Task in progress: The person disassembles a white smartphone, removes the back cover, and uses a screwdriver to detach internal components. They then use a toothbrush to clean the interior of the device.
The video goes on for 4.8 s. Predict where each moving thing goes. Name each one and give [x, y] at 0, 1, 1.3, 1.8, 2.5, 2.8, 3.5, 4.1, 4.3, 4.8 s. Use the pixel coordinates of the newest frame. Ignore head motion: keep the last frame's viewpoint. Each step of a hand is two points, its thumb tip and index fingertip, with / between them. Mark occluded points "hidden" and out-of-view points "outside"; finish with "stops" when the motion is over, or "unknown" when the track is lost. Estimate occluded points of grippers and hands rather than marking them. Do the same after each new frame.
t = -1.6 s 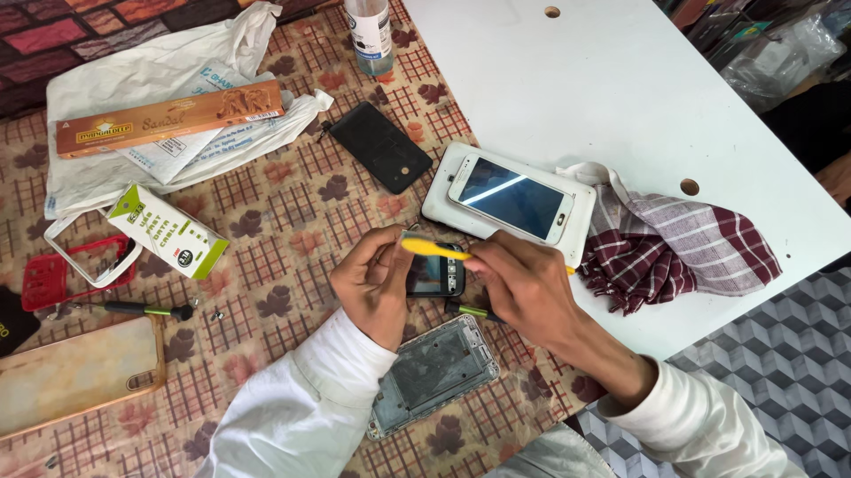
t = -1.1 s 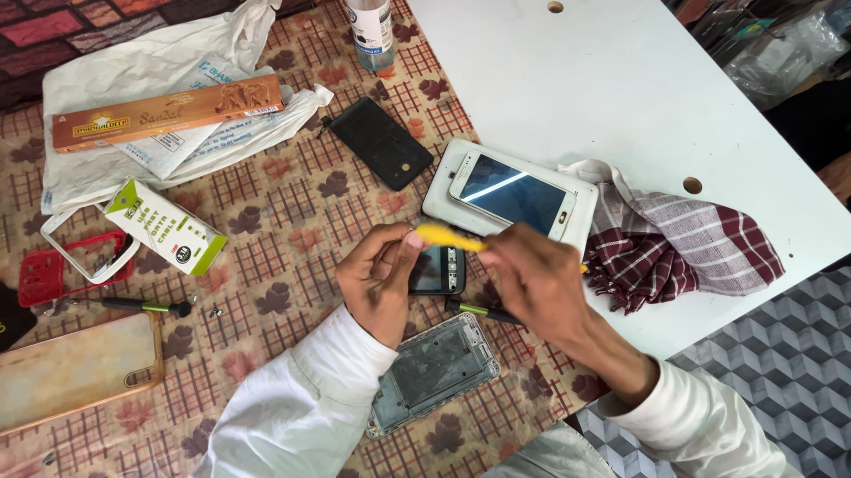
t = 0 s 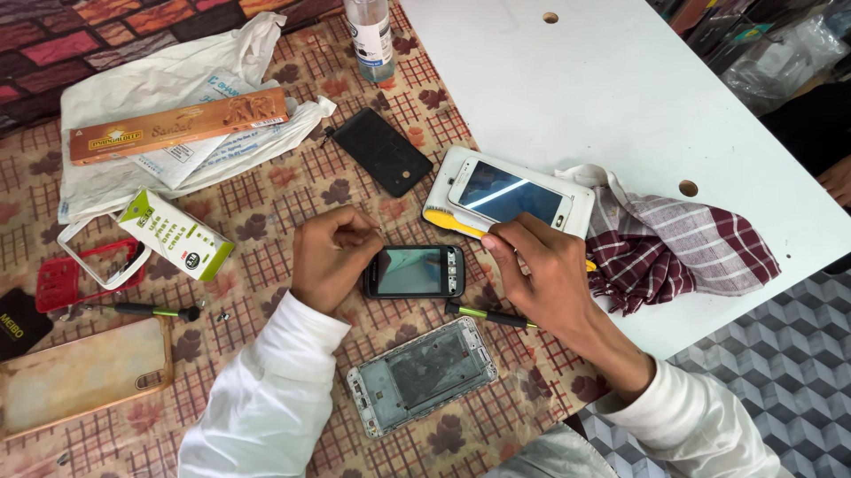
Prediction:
yellow and purple toothbrush: [503, 240] [501, 244] [506, 236] [592, 176] [594, 184] stops
small black phone: [415, 272] [392, 245] [378, 246] stops
grey metal phone frame: [423, 376] [423, 376] [423, 376] [445, 363] [406, 350] [374, 339] [367, 341] [286, 362] stops
white smartphone body: [511, 198] [511, 198] [511, 198] [511, 198] [498, 200] [498, 200] [469, 387] [447, 356] [452, 348] [458, 344]
left hand: [376, 238]/[375, 233] [398, 280]/[393, 210] [447, 349]/[431, 288] [439, 395]/[474, 298] [386, 389]/[439, 295] [385, 372]/[425, 272] [372, 339]/[419, 279] [422, 397]/[439, 317] [423, 384]/[437, 307] [425, 380]/[436, 314]
right hand: [489, 237]/[495, 239] [488, 240]/[495, 242] [493, 233]/[498, 233] [577, 170]/[576, 159] [496, 229]/[503, 170] [497, 228]/[507, 174] [485, 422]/[464, 349] [469, 391]/[459, 324] [473, 384]/[459, 316] [480, 376]/[474, 321]

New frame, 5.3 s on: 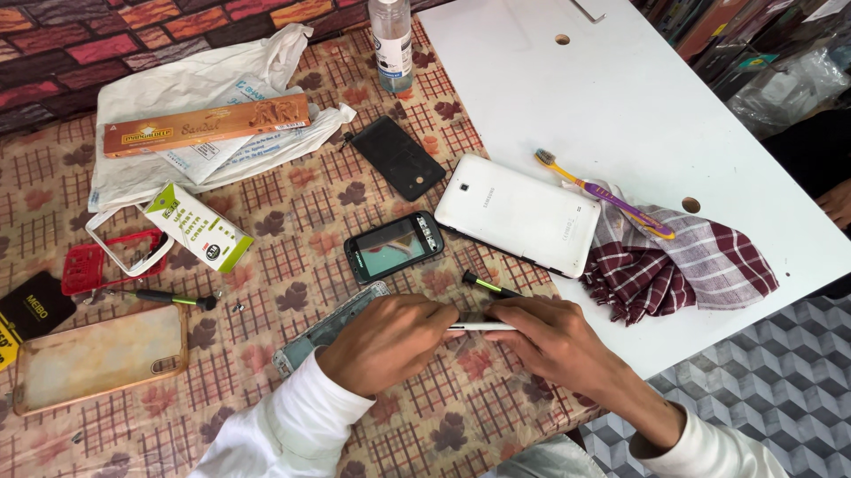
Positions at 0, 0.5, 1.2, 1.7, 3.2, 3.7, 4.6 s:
white smartphone body: [477, 327] [469, 340] [470, 331] [466, 327] [438, 321] [445, 323] [449, 328]
left hand: [436, 332]/[442, 321] [442, 350]/[441, 320] [411, 386]/[441, 293] [382, 328]/[408, 278] [413, 365]/[407, 360] [417, 362]/[423, 330] [408, 355]/[426, 300]
right hand: [494, 338]/[495, 309] [486, 338]/[493, 304] [478, 378]/[473, 300] [473, 368]/[472, 301] [457, 359]/[448, 297] [458, 366]/[452, 301] [468, 358]/[456, 312]

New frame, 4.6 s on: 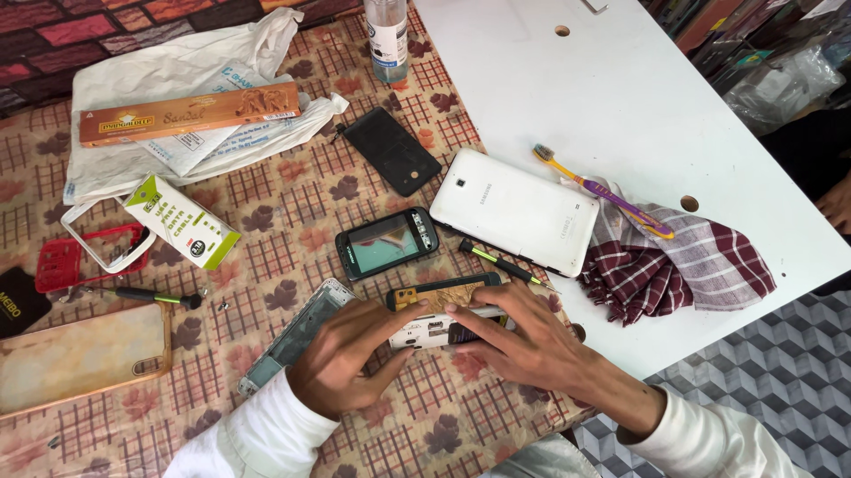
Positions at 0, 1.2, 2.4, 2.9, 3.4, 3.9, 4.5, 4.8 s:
white smartphone body: [445, 328] [462, 364] [499, 378] [494, 377] [475, 352] [486, 344] [486, 360] [487, 363]
copper-backed display panel: [443, 295] [443, 295] [451, 317] [431, 293] [429, 293] [423, 286] stops
left hand: [404, 356]/[423, 300] [383, 377]/[421, 342] [426, 361]/[429, 308] [414, 336]/[407, 289] [409, 337]/[418, 288] [435, 380]/[434, 334] [438, 403]/[444, 342] [432, 398]/[444, 344]
right hand: [465, 358]/[454, 312] [492, 389]/[488, 375] [509, 363]/[499, 340] [509, 368]/[505, 354] [519, 396]/[497, 373] [504, 441]/[486, 385] [514, 293]/[508, 260] [526, 287]/[517, 261]

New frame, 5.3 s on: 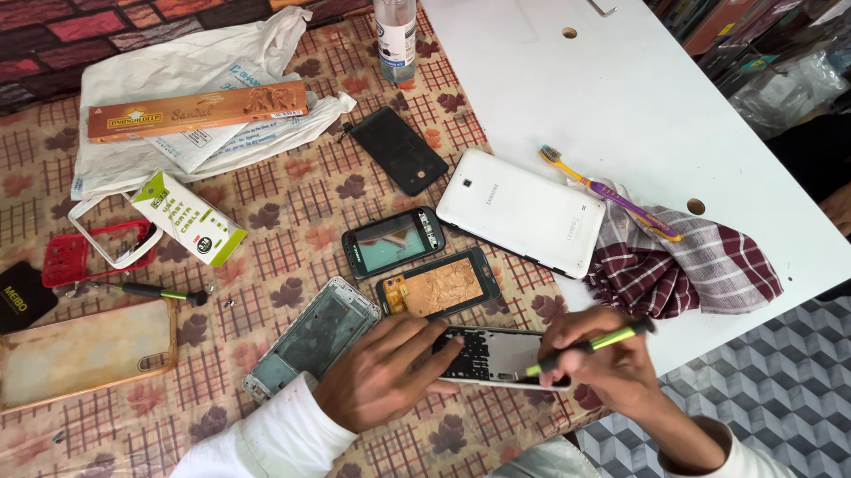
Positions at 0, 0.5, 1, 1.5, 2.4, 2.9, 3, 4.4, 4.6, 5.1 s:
white smartphone body: [499, 358] [474, 346] [478, 347] [487, 358] [495, 342] [480, 329] [481, 327] [470, 307] [470, 298] [466, 270]
green and black screwdriver: [581, 348] [536, 334] [543, 345] [526, 405] [542, 370] [515, 359] [533, 365] [535, 353] [549, 348] [574, 357]
left hand: [454, 392]/[454, 343] [432, 358]/[430, 330] [432, 357]/[427, 335] [438, 387]/[437, 354] [426, 349]/[451, 316] [430, 349]/[439, 320] [428, 346]/[436, 318] [473, 258]/[468, 244] [452, 241]/[456, 226] [415, 210]/[506, 226]
right hand: [570, 363]/[565, 350] [510, 351]/[518, 346] [520, 360]/[528, 361] [506, 410]/[512, 402] [499, 392]/[527, 375] [481, 425]/[496, 368] [488, 409]/[517, 374] [496, 365]/[516, 349] [506, 350]/[530, 345] [526, 360]/[538, 337]

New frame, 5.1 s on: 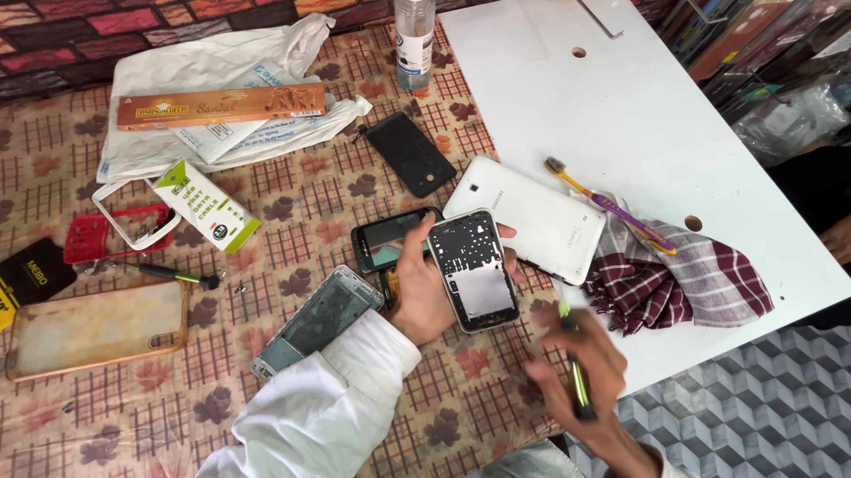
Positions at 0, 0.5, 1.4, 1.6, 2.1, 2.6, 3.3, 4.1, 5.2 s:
green and black screwdriver: [574, 358] [517, 357] [500, 350] [504, 352] [498, 349] [486, 340] [487, 346] [497, 355] [484, 340]
left hand: [426, 210]/[514, 230] [422, 203]/[501, 220] [413, 214]/[482, 233] [412, 213]/[482, 230] [414, 215]/[483, 229] [416, 224]/[472, 231] [409, 224]/[469, 232] [410, 224]/[468, 234] [421, 230]/[475, 243]
right hand: [527, 360]/[539, 338] [498, 356]/[498, 332] [481, 348]/[481, 329] [485, 350]/[485, 332] [484, 348]/[483, 331] [470, 337]/[472, 321] [475, 342]/[480, 332] [484, 350]/[487, 340] [463, 334]/[469, 317]

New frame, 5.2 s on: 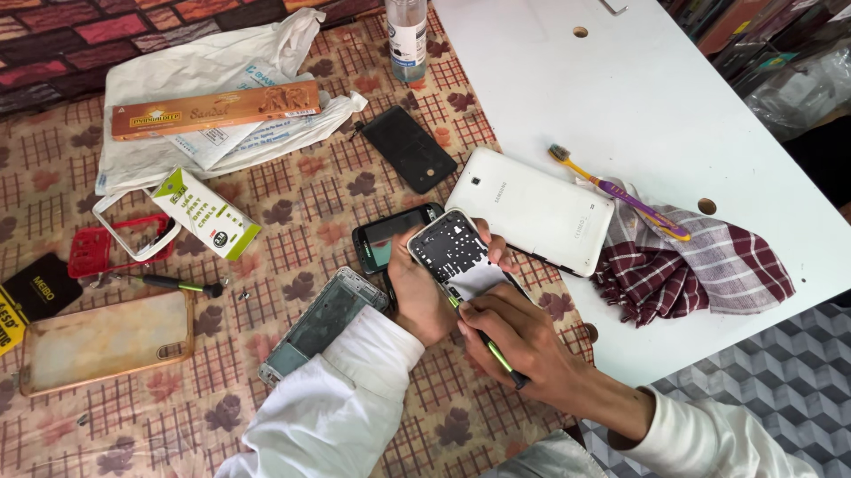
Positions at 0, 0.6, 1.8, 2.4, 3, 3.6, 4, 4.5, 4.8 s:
white smartphone body: [467, 268] [476, 273] [485, 277] [485, 279] [464, 269] stops
green and black screwdriver: [483, 336] [482, 334] [479, 317] [489, 310] [528, 377] [534, 369] [537, 368] [515, 364] [518, 368]
left hand: [414, 226]/[469, 237] [436, 233]/[494, 257] [448, 234]/[507, 264] [439, 231]/[493, 240] [404, 221]/[470, 228] [396, 221]/[466, 228] stops
right hand: [462, 330]/[466, 313] [470, 334]/[470, 317] [471, 313]/[472, 296] [478, 303]/[485, 291] [509, 386]/[500, 352] [525, 371]/[517, 349] [527, 368]/[513, 346] [507, 369]/[496, 344] [507, 376]/[499, 348]

